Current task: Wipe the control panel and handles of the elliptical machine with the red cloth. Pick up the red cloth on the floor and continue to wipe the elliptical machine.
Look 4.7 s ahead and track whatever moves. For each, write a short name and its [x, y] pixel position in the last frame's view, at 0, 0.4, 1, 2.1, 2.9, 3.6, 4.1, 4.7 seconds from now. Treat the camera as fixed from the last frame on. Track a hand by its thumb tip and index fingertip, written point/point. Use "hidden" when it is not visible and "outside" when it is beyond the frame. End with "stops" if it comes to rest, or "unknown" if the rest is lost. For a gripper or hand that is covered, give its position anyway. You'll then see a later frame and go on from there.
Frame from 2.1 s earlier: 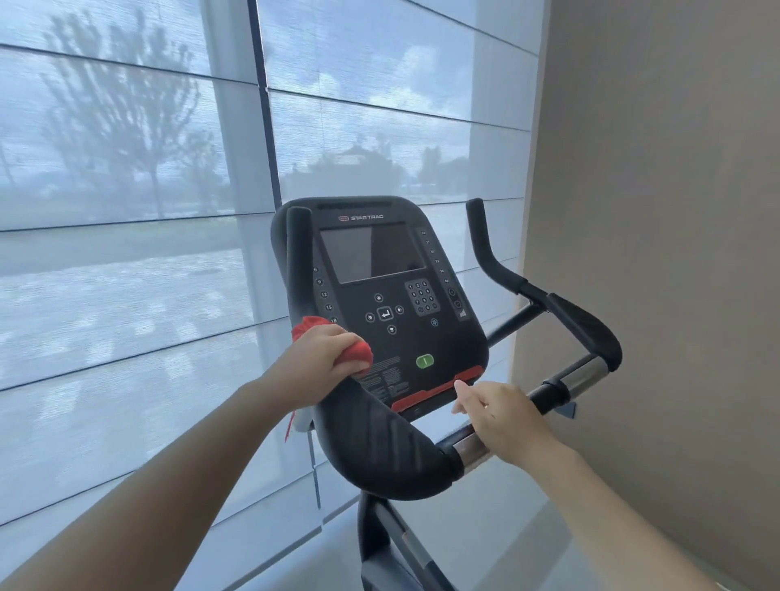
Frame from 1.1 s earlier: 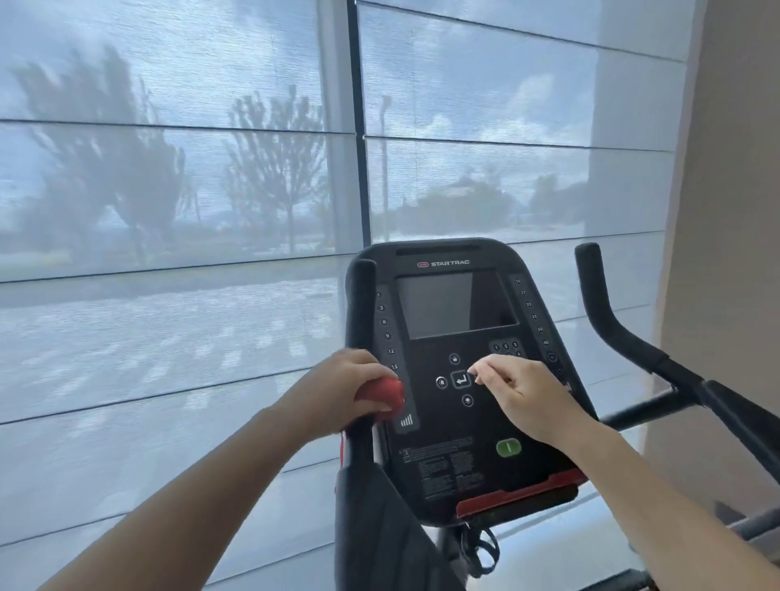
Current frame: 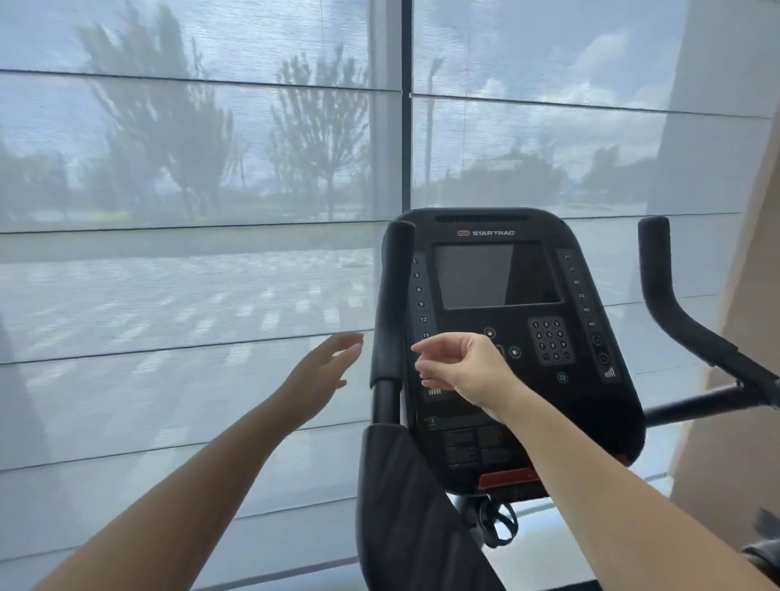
red cloth: hidden hidden outside outside outside outside [313, 381] [410, 262]
left hand: [357, 344]/[370, 336] [310, 393]/[327, 384] [201, 563]/[226, 548] outside outside [249, 477]/[258, 487] [360, 337]/[371, 334] [400, 332]/[382, 298]
right hand: [413, 370]/[410, 357] [343, 408]/[335, 390] outside/[260, 582] outside outside [299, 476]/[298, 463] [430, 291]/[424, 288] [418, 248]/[419, 237]

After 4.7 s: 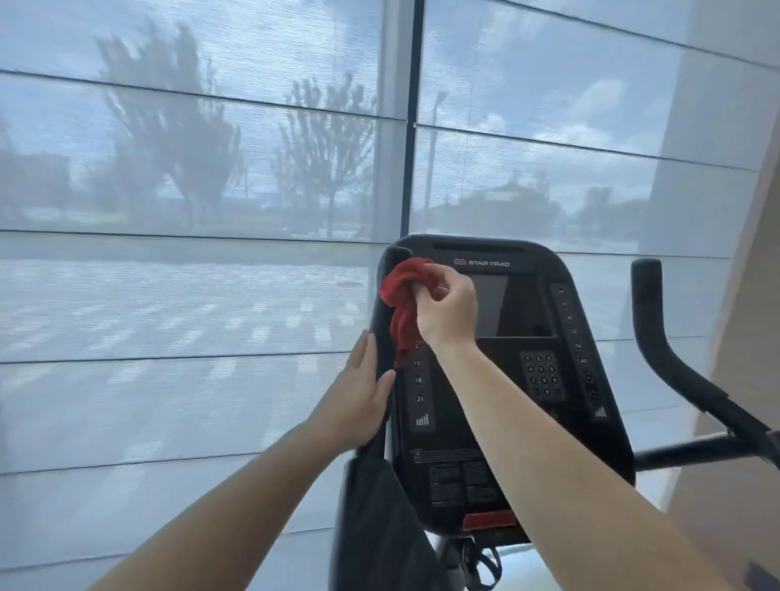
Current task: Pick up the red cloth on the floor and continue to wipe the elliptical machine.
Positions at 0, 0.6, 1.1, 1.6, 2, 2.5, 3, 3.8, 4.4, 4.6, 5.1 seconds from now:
red cloth: [405, 301] [392, 328] [399, 316] [387, 408] [350, 416] [311, 402] [347, 314] [357, 333] [354, 393] [366, 410] [362, 475]
left hand: [390, 364]/[374, 327] [379, 364]/[373, 339] [378, 367]/[373, 346] [361, 383]/[366, 365] [360, 399]/[374, 375] [361, 410]/[378, 383] [355, 318]/[362, 296] [395, 256]/[403, 239] [366, 312]/[387, 300] [340, 311]/[375, 305] [369, 390]/[392, 377]
right hand: [414, 281]/[415, 269] [405, 304]/[398, 298] [419, 279]/[414, 271] [393, 369]/[389, 360] [396, 382]/[369, 380] [386, 378]/[375, 371] [412, 296]/[412, 280] [382, 338]/[390, 311] [384, 390]/[378, 377] [394, 381]/[387, 369] [391, 408]/[380, 389]

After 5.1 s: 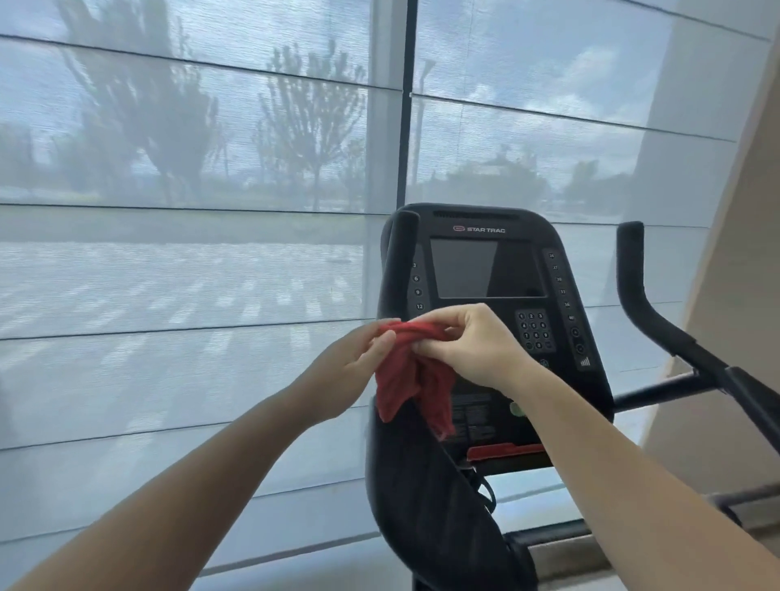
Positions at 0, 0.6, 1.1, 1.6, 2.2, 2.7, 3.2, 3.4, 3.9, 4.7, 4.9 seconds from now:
red cloth: [412, 372] [383, 433] [405, 485] [404, 496] [408, 490] [374, 436] [367, 453] [369, 475] [476, 575] [465, 588] [542, 578]
left hand: [391, 333]/[409, 323] [346, 436]/[362, 408] [370, 454]/[389, 413] [360, 448]/[390, 417] [358, 445]/[382, 412] [337, 410]/[365, 434] [330, 421]/[366, 442] [337, 434]/[366, 466] [387, 468]/[441, 461] [439, 514]/[456, 499] [464, 525]/[479, 502]
right hand: [410, 348]/[401, 332] [369, 426]/[376, 401] [400, 492]/[407, 467] [397, 486]/[402, 466] [409, 477]/[403, 450] [378, 441]/[366, 436] [354, 447]/[346, 420] [370, 484]/[349, 465] [501, 533]/[493, 524] [484, 574]/[486, 497] outside/[558, 499]

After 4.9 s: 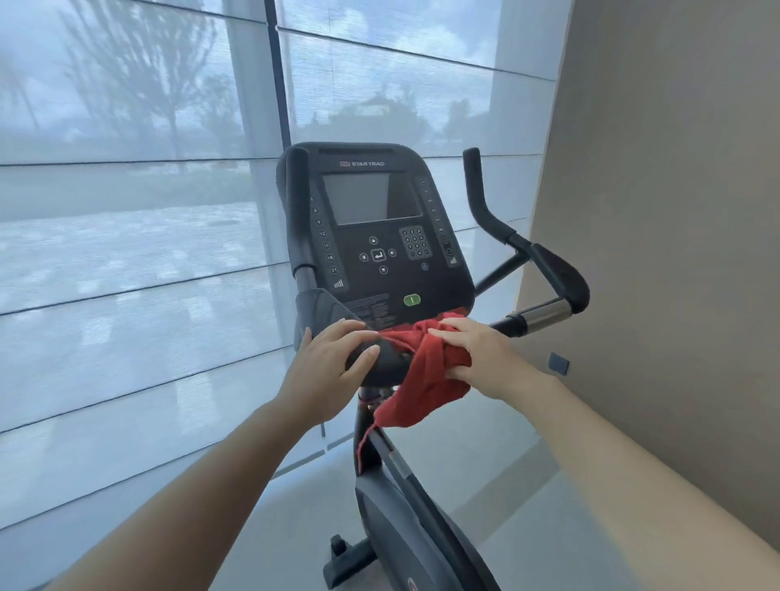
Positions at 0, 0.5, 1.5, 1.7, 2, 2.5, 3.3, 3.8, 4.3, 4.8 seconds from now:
red cloth: [423, 372] [427, 378] [445, 364] [440, 371] [466, 363] [485, 355] [504, 355] [499, 355] [508, 355] [499, 357]
left hand: [370, 342]/[379, 333] [377, 335]/[380, 325] [375, 316]/[380, 322] [378, 315]/[381, 323] [384, 314]/[388, 315] [481, 325]/[475, 315] [474, 327]/[465, 326] [476, 335]/[464, 322] [484, 335]/[469, 322] [459, 319]/[440, 341]
right hand: [441, 372]/[428, 328] [440, 369]/[422, 327] [449, 362]/[437, 325] [440, 369]/[426, 329] [471, 359]/[453, 322] [496, 346]/[477, 318] [505, 333]/[487, 306] [503, 341]/[485, 309] [503, 350]/[498, 306] [500, 338]/[486, 310]

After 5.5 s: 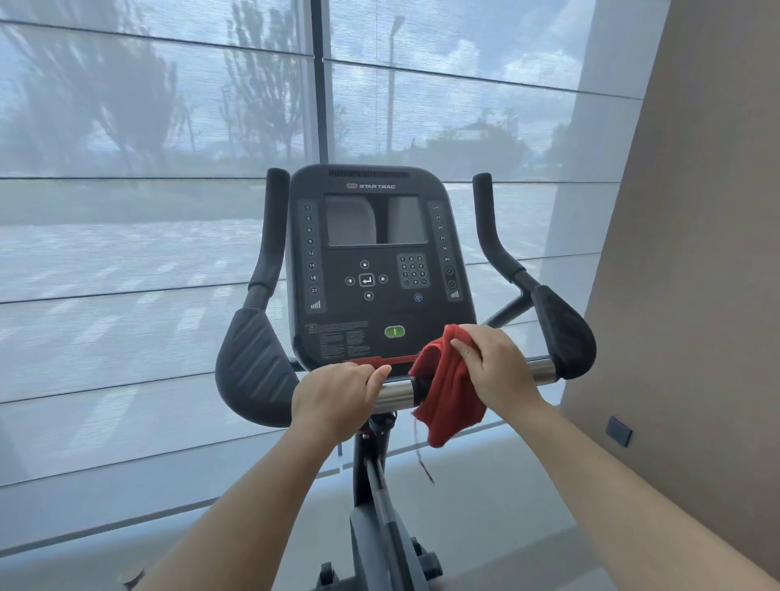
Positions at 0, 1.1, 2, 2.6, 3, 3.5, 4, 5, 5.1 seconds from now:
red cloth: [447, 388] [503, 344] [467, 393] [465, 401] [366, 391] [378, 420] [446, 416] [571, 355] [557, 371]
left hand: [384, 363]/[365, 393] [384, 363]/[368, 391] [384, 362]/[365, 392] [383, 364]/[365, 392] [303, 338]/[311, 339] [267, 363]/[279, 371] [396, 377]/[401, 377] [552, 349]/[536, 345] [556, 350]/[541, 345]
right hand: [455, 338]/[451, 330] [520, 310]/[516, 296] [460, 382]/[447, 364] [477, 357]/[467, 359] [374, 353]/[362, 355] [389, 376]/[391, 368] [453, 376]/[446, 360] [575, 318]/[559, 298] [561, 342]/[542, 317]

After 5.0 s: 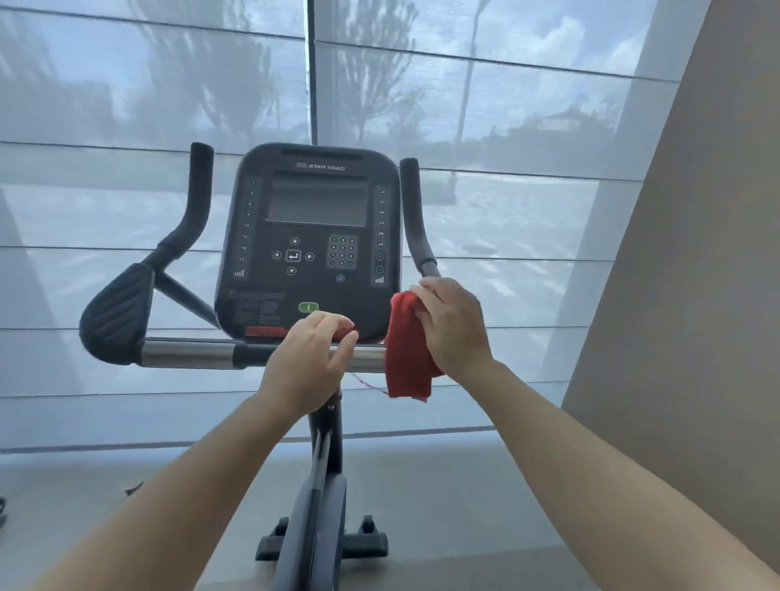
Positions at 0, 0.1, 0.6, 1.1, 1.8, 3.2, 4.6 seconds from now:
red cloth: [408, 346] [403, 361] [411, 356] [425, 331] [427, 318] [425, 307] [434, 262]
left hand: [351, 332]/[352, 327] [360, 334]/[361, 329] [401, 332]/[400, 327] [461, 298]/[433, 282] [455, 288]/[426, 268] [429, 258]/[405, 269] [427, 274]/[429, 263]
right hand: [417, 309]/[412, 288] [408, 333]/[405, 306] [415, 317]/[407, 294] [508, 314]/[494, 302] [478, 296]/[467, 289] [438, 248]/[417, 240] [431, 257]/[430, 253]

